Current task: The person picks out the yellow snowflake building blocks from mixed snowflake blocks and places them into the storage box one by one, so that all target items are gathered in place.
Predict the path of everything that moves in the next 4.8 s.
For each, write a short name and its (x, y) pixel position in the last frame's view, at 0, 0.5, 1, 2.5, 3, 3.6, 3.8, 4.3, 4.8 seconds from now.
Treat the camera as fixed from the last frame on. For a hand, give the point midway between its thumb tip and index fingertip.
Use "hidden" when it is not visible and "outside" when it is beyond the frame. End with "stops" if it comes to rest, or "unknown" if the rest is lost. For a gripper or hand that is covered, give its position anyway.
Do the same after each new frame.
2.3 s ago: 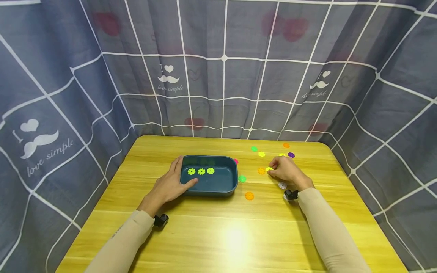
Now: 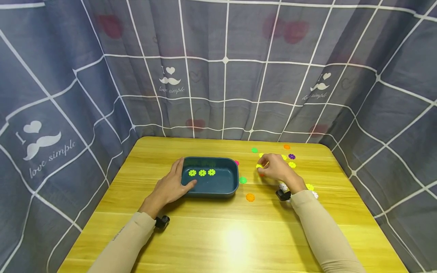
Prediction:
yellow snowflake block: (259, 166) (255, 166) (252, 165) (242, 164) (240, 164) (235, 165) (234, 164) (230, 164) (225, 163)
right hand: (258, 168) (254, 169) (249, 168) (239, 167) (236, 166) (233, 167) (231, 166) (227, 166) (222, 165)

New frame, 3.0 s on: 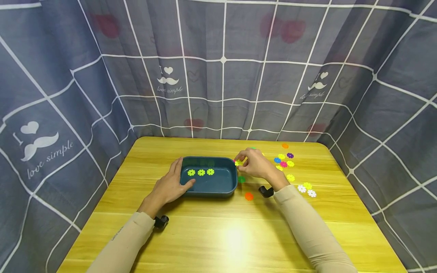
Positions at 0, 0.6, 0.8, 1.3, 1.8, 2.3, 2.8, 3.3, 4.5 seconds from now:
yellow snowflake block: (238, 163) (233, 164) (232, 163) (228, 164) (224, 163) (221, 162) (220, 162) (220, 172) (220, 172)
right hand: (235, 166) (231, 166) (230, 166) (225, 165) (221, 165) (218, 165) (216, 164) (217, 164) (223, 165)

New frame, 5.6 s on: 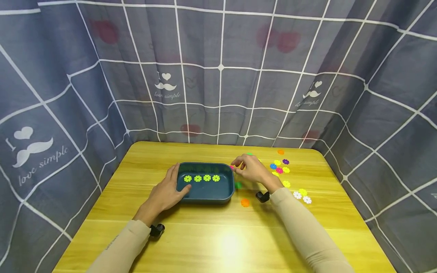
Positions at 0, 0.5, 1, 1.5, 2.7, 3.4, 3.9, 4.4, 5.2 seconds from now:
yellow snowflake block: (257, 160) (257, 160) (257, 160) (255, 160) (256, 166) (254, 167) (251, 169) (246, 169) (241, 169)
right hand: (231, 168) (248, 165) (254, 163) (253, 162) (255, 168) (253, 169) (249, 171) (244, 171) (239, 172)

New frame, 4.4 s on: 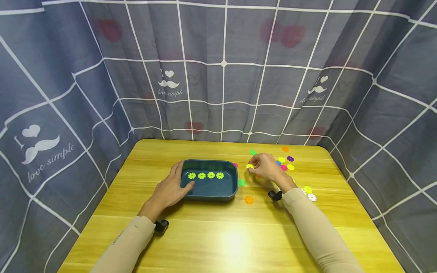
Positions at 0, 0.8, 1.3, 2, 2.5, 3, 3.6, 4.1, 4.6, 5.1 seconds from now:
yellow snowflake block: (250, 166) (245, 167) (241, 170) (236, 173) (233, 173) (230, 173) (228, 174) (227, 182) stops
right hand: (248, 168) (243, 170) (238, 173) (235, 175) (231, 175) (228, 175) (226, 176) (224, 177) (225, 176) (232, 173)

